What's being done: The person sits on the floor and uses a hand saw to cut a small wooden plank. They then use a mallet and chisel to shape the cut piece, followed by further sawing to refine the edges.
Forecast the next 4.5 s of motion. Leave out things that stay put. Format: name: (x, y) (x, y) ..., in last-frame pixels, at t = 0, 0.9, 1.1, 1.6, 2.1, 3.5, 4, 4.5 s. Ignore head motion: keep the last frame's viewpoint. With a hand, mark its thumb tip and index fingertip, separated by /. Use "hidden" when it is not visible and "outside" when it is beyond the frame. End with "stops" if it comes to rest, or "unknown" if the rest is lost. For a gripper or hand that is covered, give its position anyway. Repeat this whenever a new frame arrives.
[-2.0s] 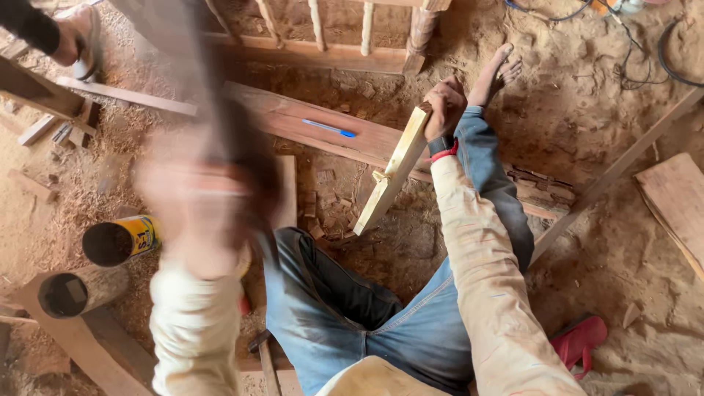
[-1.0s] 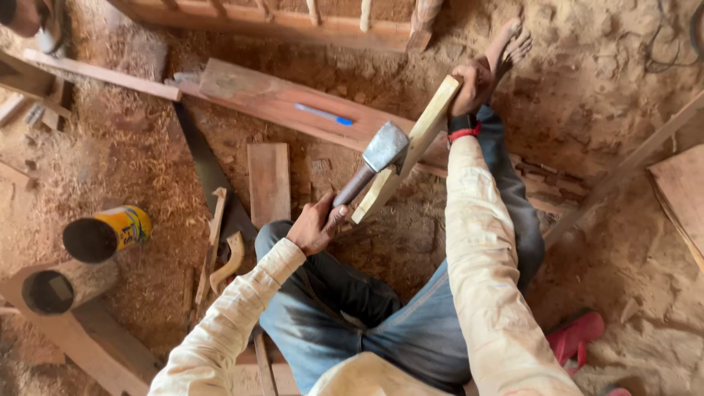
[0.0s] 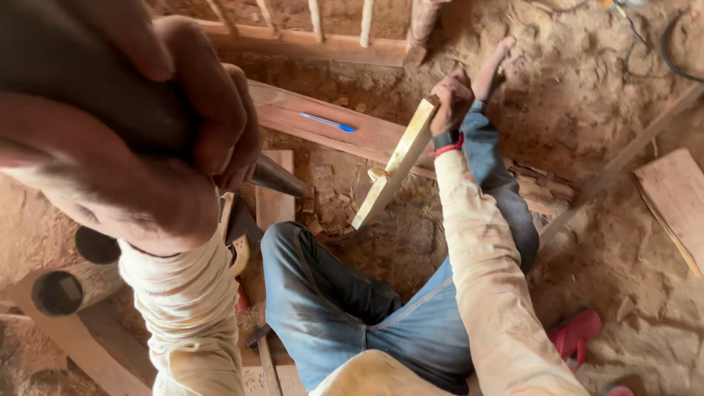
steel adze with a long dark handle: (121, 93) (367, 192) (361, 185) (87, 112) (359, 183) (366, 221) (91, 150) (337, 187)
small pale yellow wooden plank: (397, 163) (421, 146) (418, 150) (395, 158) (403, 151) (394, 159) (394, 158) (407, 156)
left hand: (213, 152)/(211, 126) (358, 212)/(348, 207) (353, 203)/(347, 204) (178, 145)/(187, 126) (347, 202)/(338, 210) (355, 234)/(338, 223) (205, 174)/(206, 145) (333, 203)/(325, 213)
right hand: (443, 87)/(437, 98) (476, 71)/(465, 77) (477, 77)/(463, 81) (443, 83)/(441, 90) (444, 80)/(439, 86) (442, 88)/(440, 94) (441, 84)/(438, 92) (458, 84)/(450, 94)

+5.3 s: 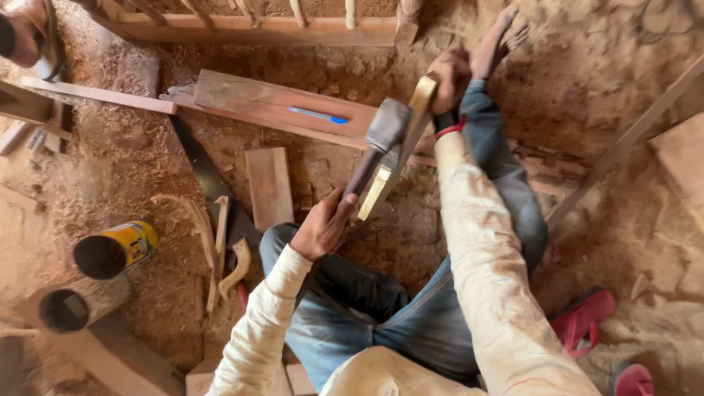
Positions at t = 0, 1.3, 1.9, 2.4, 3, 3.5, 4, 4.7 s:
steel adze with a long dark handle: (361, 178) (358, 189) (309, 156) (81, 213) (368, 197) (317, 165) (341, 194) (324, 168)
small pale yellow wooden plank: (404, 148) (395, 148) (390, 148) (391, 146) (396, 127) (390, 146) (403, 137) (395, 144)
left hand: (357, 184)/(359, 196) (347, 205)/(348, 193) (318, 193)/(324, 189) (207, 227)/(214, 199) (361, 216)/(358, 227) (320, 211)/(321, 196) (335, 205)/(335, 207) (312, 210)/(308, 187)
right hand: (439, 64)/(432, 74) (418, 66)/(415, 70) (416, 61)/(416, 69) (422, 58)/(420, 64) (418, 58)/(413, 66) (419, 58)/(415, 66) (445, 47)/(432, 56) (433, 55)/(428, 64)

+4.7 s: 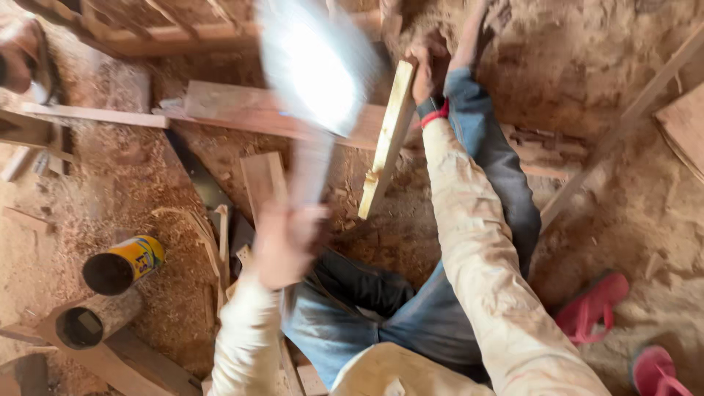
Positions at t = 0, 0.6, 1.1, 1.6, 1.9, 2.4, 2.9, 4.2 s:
steel adze with a long dark handle: (311, 171) (256, 157) (355, 172) (354, 202) (343, 198) (340, 188) (346, 186) (301, 156)
small pale yellow wooden plank: (388, 139) (387, 140) (386, 160) (393, 130) (391, 129) (394, 134) (395, 135) (385, 138)
left hand: (303, 214)/(297, 191) (293, 217)/(300, 205) (338, 213)/(346, 208) (355, 222)/(352, 235) (342, 214)/(338, 223) (336, 199)/(343, 205) (339, 198)/(340, 208) (304, 199)/(314, 186)

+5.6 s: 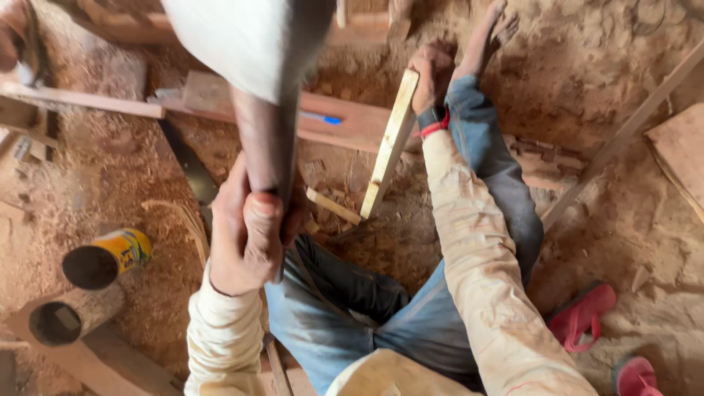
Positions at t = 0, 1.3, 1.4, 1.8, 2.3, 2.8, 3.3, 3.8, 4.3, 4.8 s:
steel adze with a long dark handle: (267, 143) (347, 170) (353, 175) (356, 193) (358, 202) (352, 208) (353, 198) (330, 205) (332, 188) (362, 211)
small pale yellow wooden plank: (391, 143) (390, 152) (391, 155) (400, 128) (396, 127) (389, 133) (397, 136) (388, 136) (393, 145) (397, 128)
left hand: (274, 204)/(290, 187) (332, 211)/(339, 216) (342, 212)/(346, 221) (351, 221)/(350, 234) (352, 222)/(352, 234) (357, 224)/(351, 234) (343, 223)/(342, 205) (323, 233)/(329, 246) (322, 230)/(324, 239) (364, 228)/(359, 224)

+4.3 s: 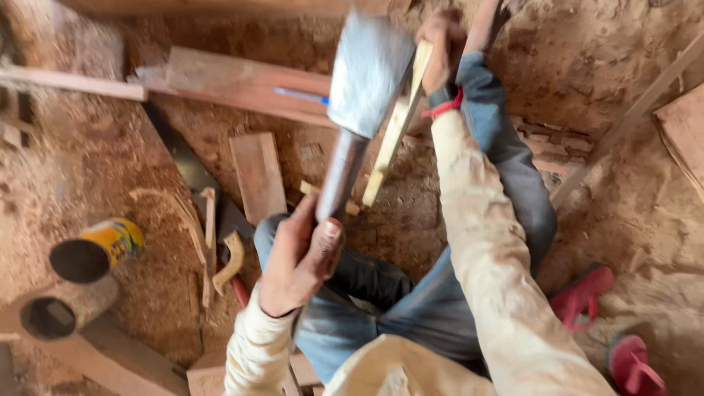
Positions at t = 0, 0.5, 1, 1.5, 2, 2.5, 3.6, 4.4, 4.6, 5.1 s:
steel adze with a long dark handle: (340, 176) (366, 196) (352, 181) (318, 156) (346, 172) (345, 213) (256, 224) (263, 220) stops
small pale yellow wooden plank: (397, 125) (401, 108) (400, 120) (396, 123) (392, 132) (401, 119) (441, 144) (445, 145) (441, 142) (412, 89)
left hand: (331, 222)/(333, 229) (370, 214)/(364, 210) (353, 206)/(355, 210) (320, 206)/(328, 192) (340, 210)/(341, 218) (341, 232)/(336, 241) (266, 216)/(252, 205) (280, 211)/(273, 210) (281, 211)/(275, 211) (279, 205)/(272, 203)
right hand: (437, 29)/(425, 39) (433, 27)/(427, 40) (430, 31)/(422, 45) (433, 26)/(427, 40) (425, 29)/(421, 44) (429, 23)/(422, 40) (478, 118)/(472, 85) (516, 154)/(503, 80) (503, 145)/(486, 77) (424, 111)/(434, 84)

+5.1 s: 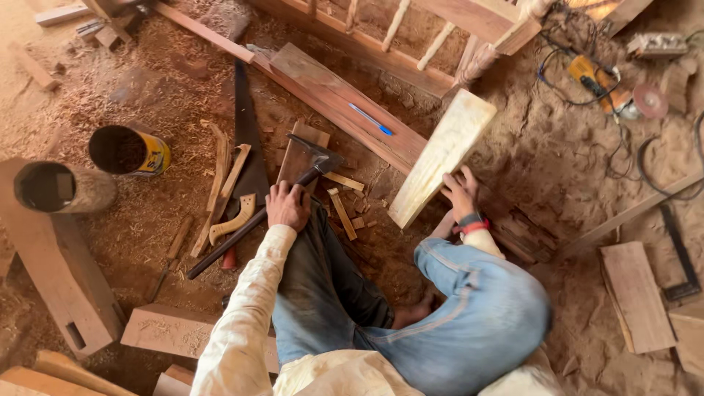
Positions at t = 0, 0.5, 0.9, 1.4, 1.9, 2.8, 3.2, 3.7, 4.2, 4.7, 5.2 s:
small pale yellow wooden plank: (443, 156) (481, 159) (509, 172) (481, 203) stops
hand saw with a wooden handle: (249, 154) (249, 154) (249, 140) (227, 160) (302, 251) (449, 197) (453, 196) (491, 164) (447, 190) (423, 214) (485, 170)
left hand: (310, 192)/(304, 189) (265, 184)/(249, 174) (266, 207)/(243, 180) (222, 200)/(207, 195) (303, 254)/(305, 224) (427, 233)/(435, 206) (435, 226)/(444, 201) (464, 200)/(474, 174) (426, 219)/(435, 192) (406, 237)/(423, 207) (460, 199)/(473, 174)
right hand: (448, 174)/(459, 160) (501, 156)/(502, 144) (538, 168)/(538, 157) (470, 197)/(496, 178) (449, 197)/(488, 165) (448, 198)/(481, 166) (455, 200)/(485, 168) (461, 199)/(482, 175) (457, 201)/(478, 178) (451, 201)/(477, 176) (454, 197)/(484, 173)

